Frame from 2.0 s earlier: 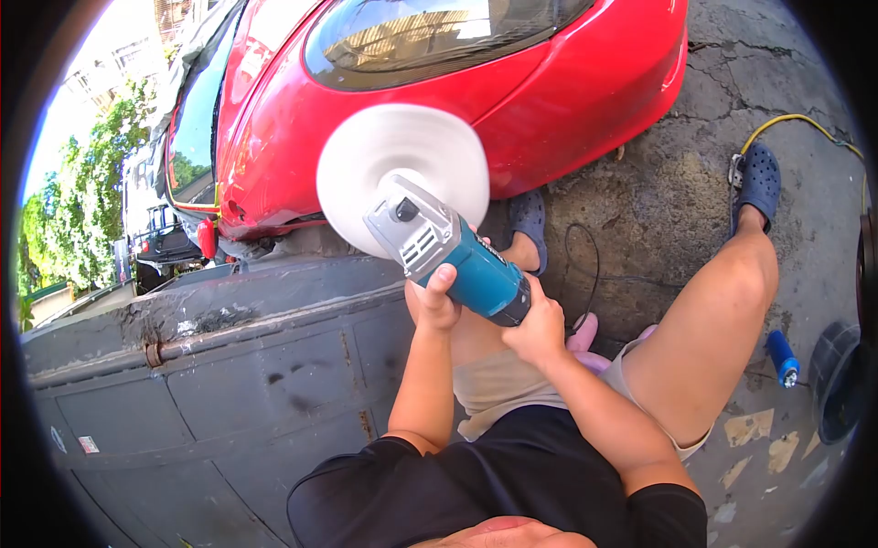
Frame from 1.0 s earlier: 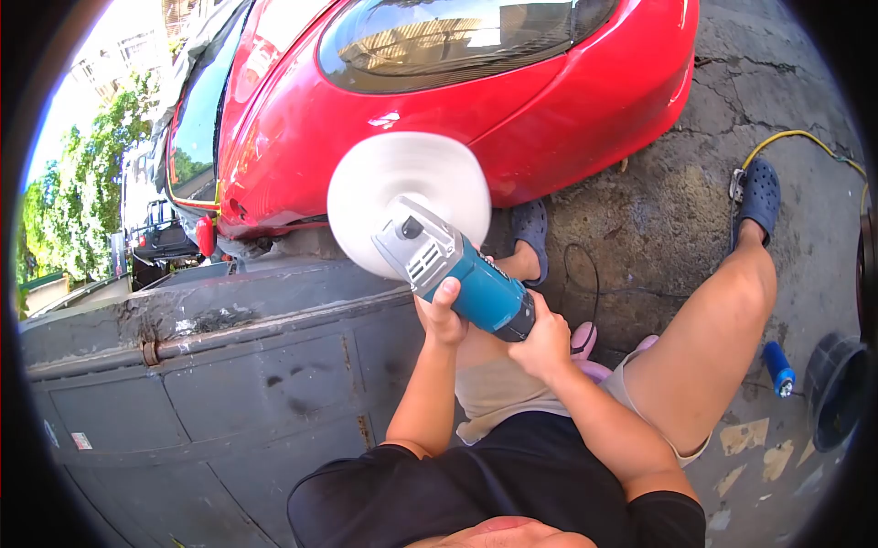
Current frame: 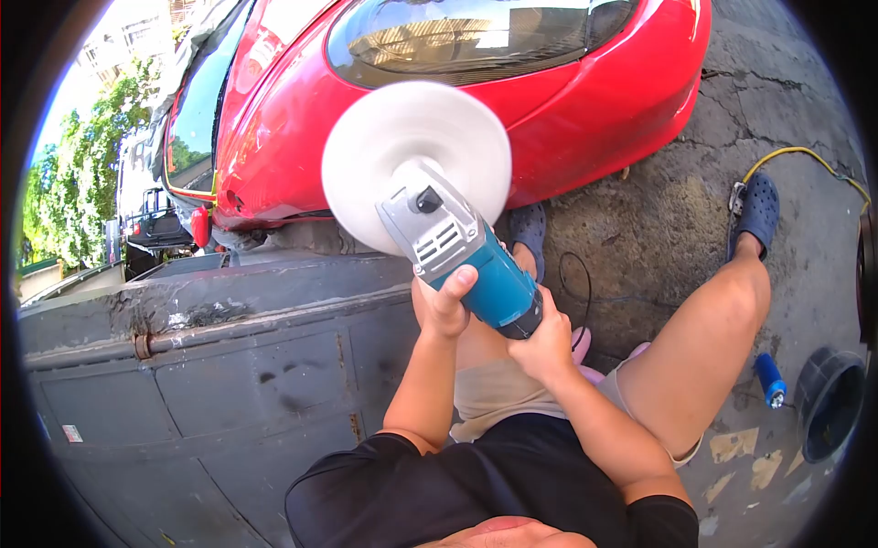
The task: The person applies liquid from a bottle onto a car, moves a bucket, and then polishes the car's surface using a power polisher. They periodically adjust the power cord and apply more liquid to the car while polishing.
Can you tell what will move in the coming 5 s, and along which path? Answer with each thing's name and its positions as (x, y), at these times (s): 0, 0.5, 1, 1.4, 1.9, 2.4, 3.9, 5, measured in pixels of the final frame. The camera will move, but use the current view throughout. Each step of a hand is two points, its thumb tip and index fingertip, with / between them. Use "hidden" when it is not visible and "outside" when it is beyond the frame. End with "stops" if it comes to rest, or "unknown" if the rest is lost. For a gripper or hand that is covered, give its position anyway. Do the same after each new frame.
teal power polisher with white pad: (447, 240) (438, 242) (437, 256) (442, 254) (433, 262) (406, 314) (430, 322) (424, 304)
left hand: (470, 273)/(473, 224) (460, 273)/(466, 227) (456, 283)/(458, 240) (463, 282)/(465, 237) (453, 291)/(454, 258) (435, 340)/(419, 306) (475, 355)/(455, 314) (472, 347)/(457, 304)
right hand: (511, 328)/(527, 286) (505, 327)/(522, 288) (507, 338)/(520, 294) (508, 336)/(523, 291) (501, 345)/(513, 300) (493, 388)/(492, 341) (494, 380)/(494, 325) (494, 376)/(495, 317)

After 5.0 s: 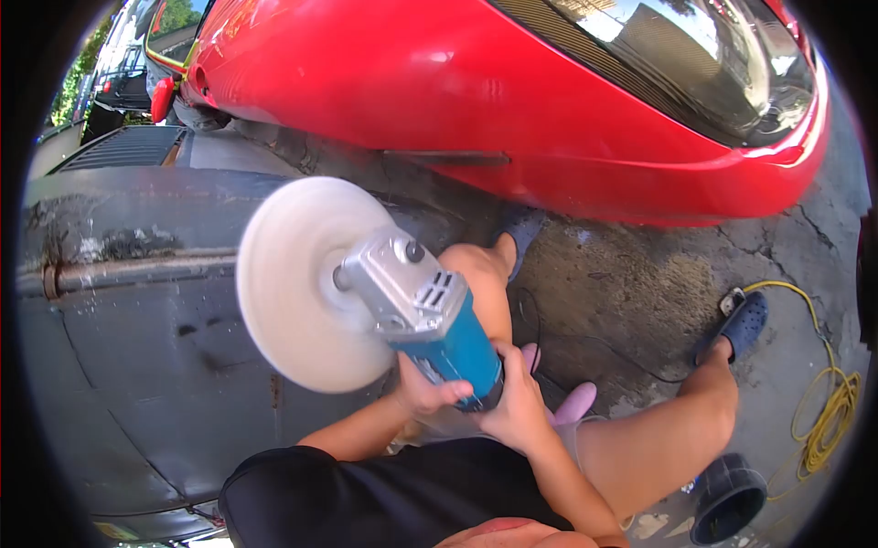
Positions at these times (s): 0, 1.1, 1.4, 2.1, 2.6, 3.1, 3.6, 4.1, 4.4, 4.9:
teal power polisher with white pad: (412, 304) (387, 329) (390, 330) (414, 331) (395, 331) (395, 332) (399, 333) (395, 329) (390, 330) (530, 357)
blue squeeze bottle: hidden (680, 461) (681, 492) (201, 236) (133, 133) (206, 183) (711, 473) (685, 468) (684, 467) (667, 499)
left hand: (469, 390)/(455, 319) (430, 397)/(414, 330) (432, 394)/(415, 334) (437, 397)/(413, 309) (411, 402)/(408, 323) (416, 397)/(401, 321) (428, 393)/(428, 341) (411, 379)/(429, 337) (386, 383)/(432, 331) (428, 459)/(553, 373)
right hand: (468, 408)/(491, 345) (673, 462)/(696, 460) (695, 489)/(719, 489) (634, 52)/outside outside/(201, 10) (646, 32)/outside (723, 446)/(756, 456) (687, 461)/(701, 475) (689, 464)/(707, 475) (474, 446)/(498, 423)

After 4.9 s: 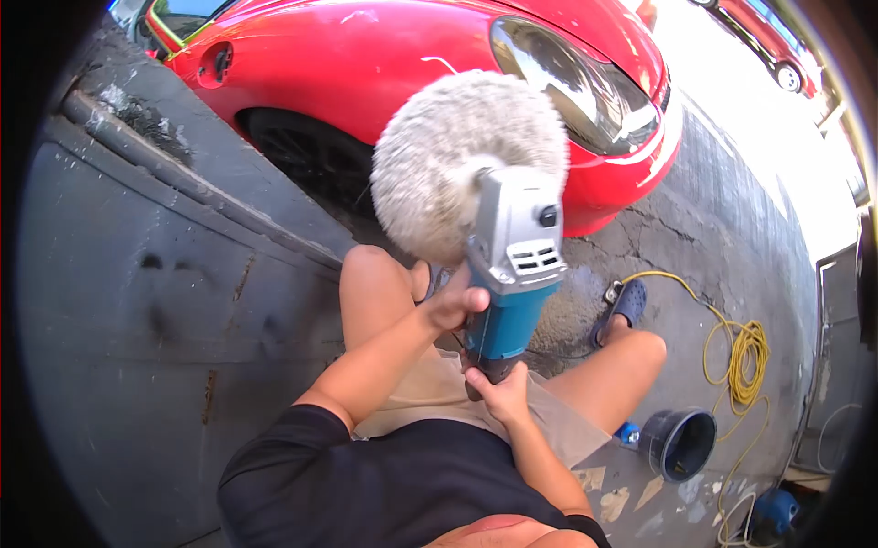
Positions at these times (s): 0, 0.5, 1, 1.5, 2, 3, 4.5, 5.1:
teal power polisher with white pad: (510, 247) (446, 137) (389, 198) (442, 234) (408, 234) (428, 235) (375, 208) (388, 218)
left hand: (479, 296)/(527, 253) (459, 167)/(468, 153) (396, 223)/(416, 192) (439, 257)/(448, 233) (407, 248)/(420, 229) (429, 251)/(434, 227) (352, 223)/(382, 201) (369, 232)/(392, 214)
right hand: (463, 372)/(474, 353) (435, 278)/(453, 264) (426, 292)/(456, 281) (456, 323)/(467, 302) (444, 315)/(454, 296) (452, 315)/(462, 300) (434, 294)/(452, 282) (437, 306)/(448, 286)

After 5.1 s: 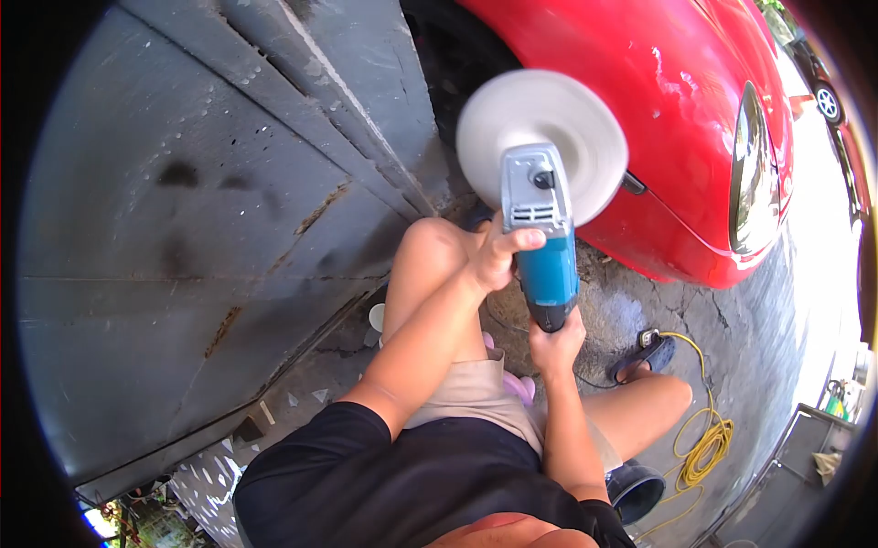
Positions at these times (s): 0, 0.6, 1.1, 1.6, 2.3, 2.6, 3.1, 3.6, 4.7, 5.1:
teal power polisher with white pad: (538, 205) (552, 227) (586, 257) (542, 235) (599, 275) (533, 230) (528, 228) (599, 276) (513, 211) (541, 237)
left hand: (539, 235)/(560, 216) (558, 259)/(575, 236) (600, 294)/(607, 256) (563, 268)/(572, 239) (626, 317)/(621, 266) (563, 264)/(565, 232) (556, 260)/(562, 232) (626, 317)/(627, 283) (552, 247)/(552, 200) (576, 278)/(577, 233)
right hand: (535, 315)/(554, 300) (538, 325)/(560, 310) (545, 336)/(562, 322) (528, 322)/(547, 307) (544, 338)/(556, 329) (520, 314)/(533, 298) (522, 320)/(534, 304) (553, 343)/(566, 329) (514, 305)/(530, 298) (530, 324)/(546, 316)

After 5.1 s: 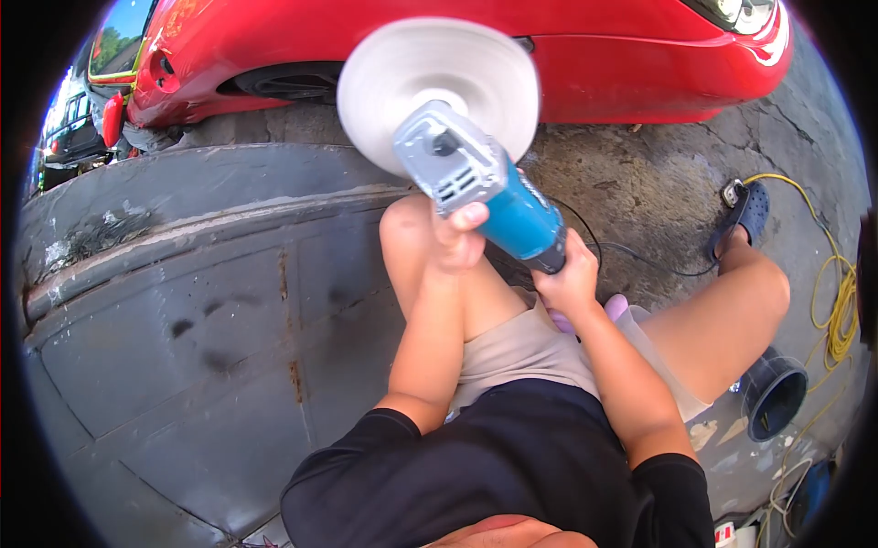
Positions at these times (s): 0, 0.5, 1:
teal power polisher with white pad: (464, 174) (537, 170) (417, 155)
left hand: (480, 209)/(489, 146) (557, 215)/(553, 150) (386, 201)/(425, 125)
right hand: (534, 258)/(550, 241) (557, 260)/(570, 238) (517, 242)/(536, 224)

